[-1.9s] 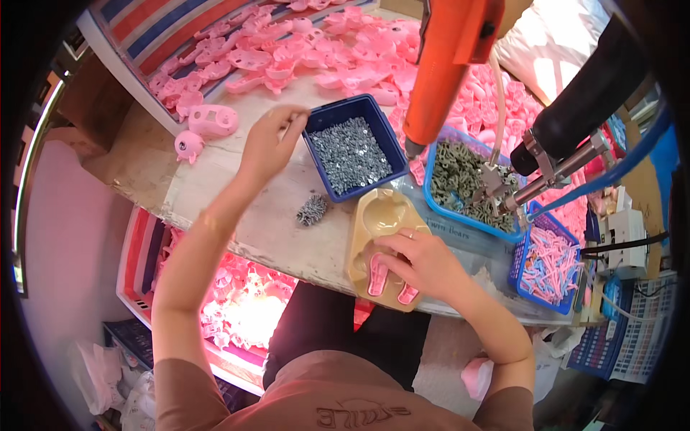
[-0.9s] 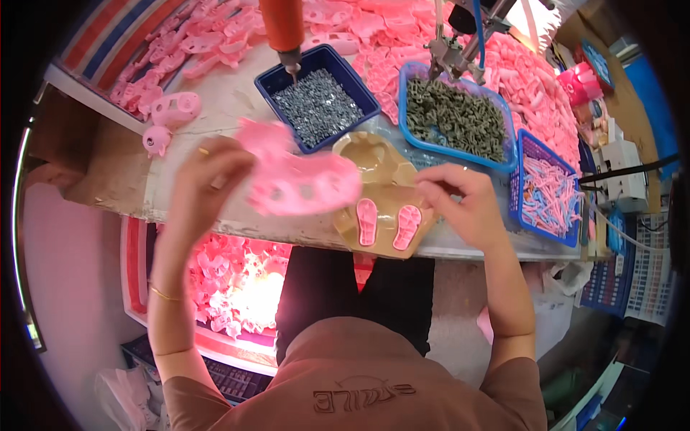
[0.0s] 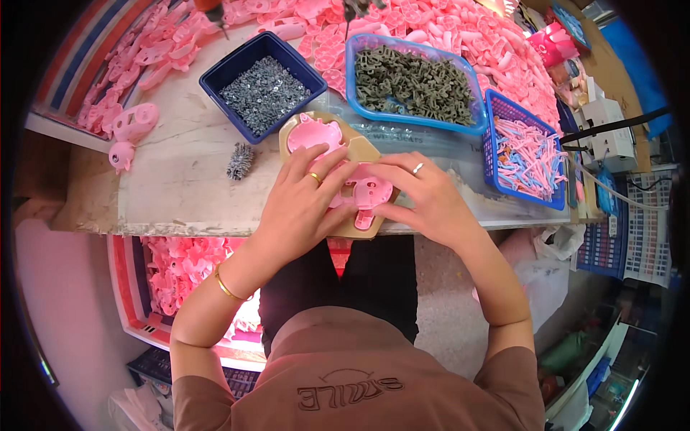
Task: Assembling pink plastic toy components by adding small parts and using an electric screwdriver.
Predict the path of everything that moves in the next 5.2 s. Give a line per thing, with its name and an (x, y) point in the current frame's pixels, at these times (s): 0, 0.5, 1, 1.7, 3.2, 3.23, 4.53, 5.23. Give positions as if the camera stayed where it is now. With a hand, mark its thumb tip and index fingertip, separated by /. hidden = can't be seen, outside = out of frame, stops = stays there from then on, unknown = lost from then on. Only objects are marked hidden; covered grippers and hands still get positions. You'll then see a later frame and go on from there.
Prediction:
pink animal-shaped toy shell: (345, 176) (341, 172) (342, 172) (343, 172) (343, 172) (343, 172) (329, 176) (327, 177)
small olive plastic connector: hidden hidden (411, 86) (389, 142) (379, 179) (378, 180) (324, 184) (323, 186)
left hand: (348, 210)/(352, 162) (348, 212)/(355, 167) (347, 212)/(354, 167) (392, 152)/(385, 137) (373, 167)/(372, 169) (372, 168)/(372, 169) (287, 172)/(293, 162) (307, 188)/(306, 175)
right hand: (379, 212)/(369, 170) (408, 104)/(401, 91) (419, 89)/(414, 79) (403, 149)/(399, 137) (396, 182)/(396, 166) (396, 181)/(400, 167) (337, 192)/(337, 182) (340, 192)/(337, 185)

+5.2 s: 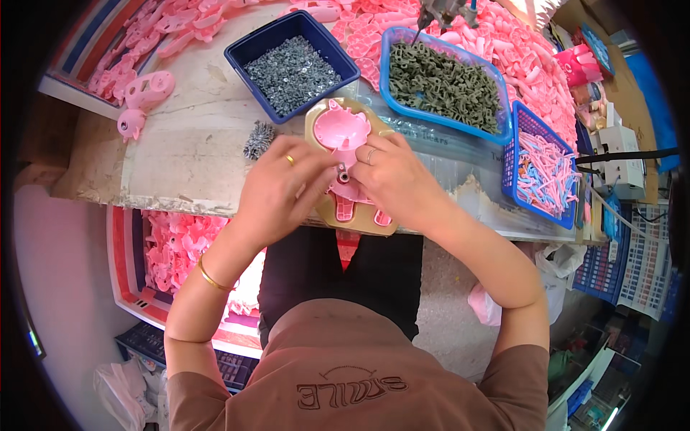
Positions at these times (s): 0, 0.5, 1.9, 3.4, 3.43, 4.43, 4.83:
orange electric screwdriver: outside outside outside (432, 27) (433, 28) (458, 59) (463, 76)
pink animal-shaped toy shell: (351, 167) (360, 169) (347, 161) (361, 172) (362, 173) (369, 172) (370, 169)
thin pink plastic rod: hidden (366, 181) (381, 180) stops
left hand: (328, 176)/(329, 163) (334, 205)/(342, 180) (281, 125)/(279, 118) (372, 178)/(357, 161) (375, 178)/(359, 161) (383, 201)/(386, 175) (374, 203)/(376, 179)
right hand: (360, 184)/(358, 176) (383, 191)/(390, 183) (265, 32)/outside (348, 86)/(340, 45) (350, 90)/(341, 47) (372, 124)/(364, 82) (399, 118)/(397, 91)

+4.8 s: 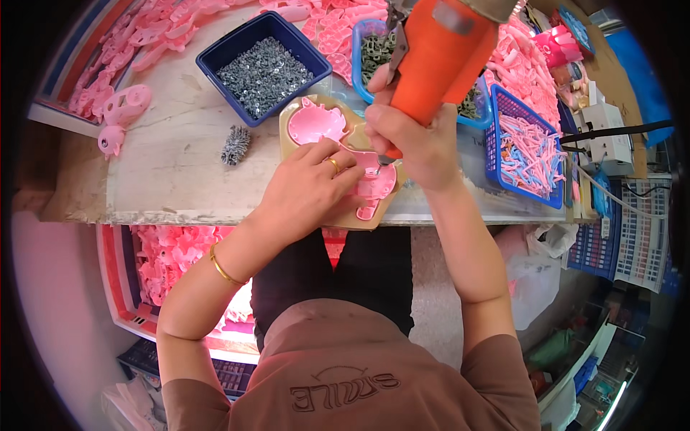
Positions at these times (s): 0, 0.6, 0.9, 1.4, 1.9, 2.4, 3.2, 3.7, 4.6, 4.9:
orange electric screwdriver: (437, 62) (425, 64) (378, 38) (154, 27) stops
black pneumatic screwdriver with blue hose: hidden hidden hidden outside (449, 39) (436, 41) outside stops
small pink toy leg: hidden hidden hidden hidden hidden hidden hidden (405, 169) (334, 194) (333, 192)
left hand: (356, 198)/(357, 174) (356, 197)/(353, 178) (338, 200)/(343, 172) (334, 208)/(343, 172) (339, 205)/(344, 171) (335, 202)/(340, 177) (153, 278)/(142, 241) (386, 220)/(422, 186) (329, 229)/(342, 205) (328, 231)/(341, 203)
right hand: (372, 110)/(369, 83) (366, 115)/(372, 89) (332, 85)/(348, 31) unknown

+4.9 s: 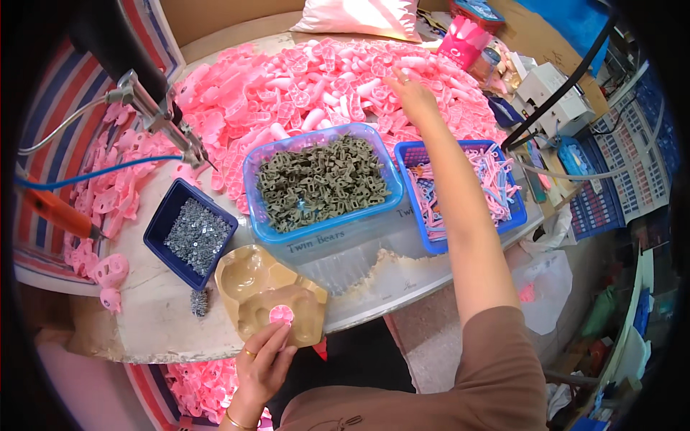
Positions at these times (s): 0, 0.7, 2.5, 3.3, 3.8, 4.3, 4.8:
small pink toy leg: hidden (312, 312) (302, 330) stops
left hand: (289, 349)/(287, 328) (285, 341)/(284, 322) (293, 346)/(288, 337) (289, 356)/(288, 346) (292, 340)/(290, 326) (299, 321)/(287, 299) (294, 319)/(284, 299)
right hand: (397, 95)/(386, 78) (315, 309)/(310, 289) (295, 73)/(301, 61) (325, 318)/(305, 291) (320, 315)/(295, 292) (356, 171)/(347, 164) (344, 158)/(341, 160)

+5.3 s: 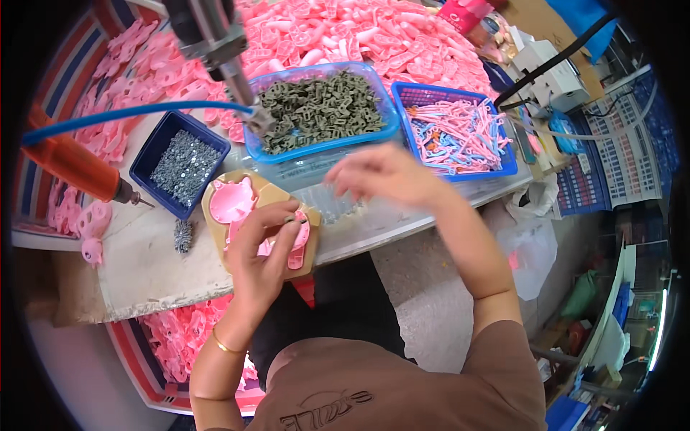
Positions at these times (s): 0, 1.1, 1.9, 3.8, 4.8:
small olive plastic connector: (291, 218) (289, 227) (292, 235) hidden hidden
thin pink plastic rod: hidden (313, 210) (292, 232) (269, 231) (279, 231)
left hand: (295, 224)/(293, 214) (266, 219)/(275, 217) (267, 225)/(274, 231) (267, 261)/(259, 241) (268, 259)/(256, 241)
right hand: (339, 177)/(328, 184) (332, 206)/(308, 197) (296, 235)/(310, 226) (282, 239)/(277, 228) (301, 228)/(305, 222)

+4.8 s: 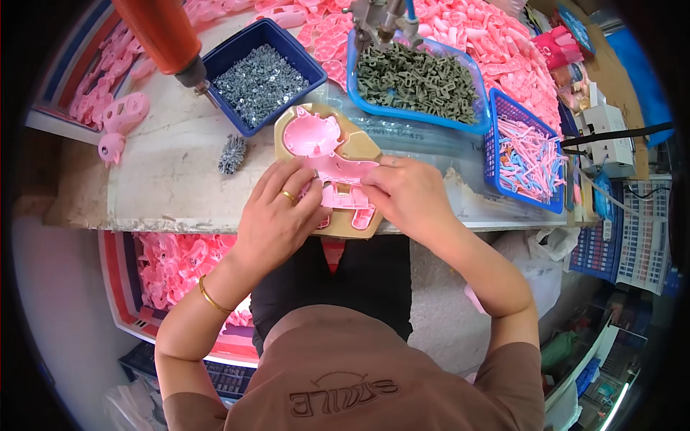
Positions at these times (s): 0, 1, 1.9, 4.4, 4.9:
orange electric screwdriver: (160, 32) outside (390, 5) (168, 38) hidden
black pneumatic screwdriver with blue hose: (383, 17) (383, 17) hidden outside (441, 40)
pink animal-shaped toy shell: (334, 172) (305, 177) (329, 179) stops
thin pink plastic rod: (343, 184) (359, 182) stops
left hand: (320, 209)/(316, 187) (277, 109)/(269, 102) (338, 165)/(329, 154) (334, 218)/(339, 184) (339, 216)/(339, 185)
right hand: (367, 188)/(372, 184) (250, 2)/outside (284, 69)/(282, 31) unknown

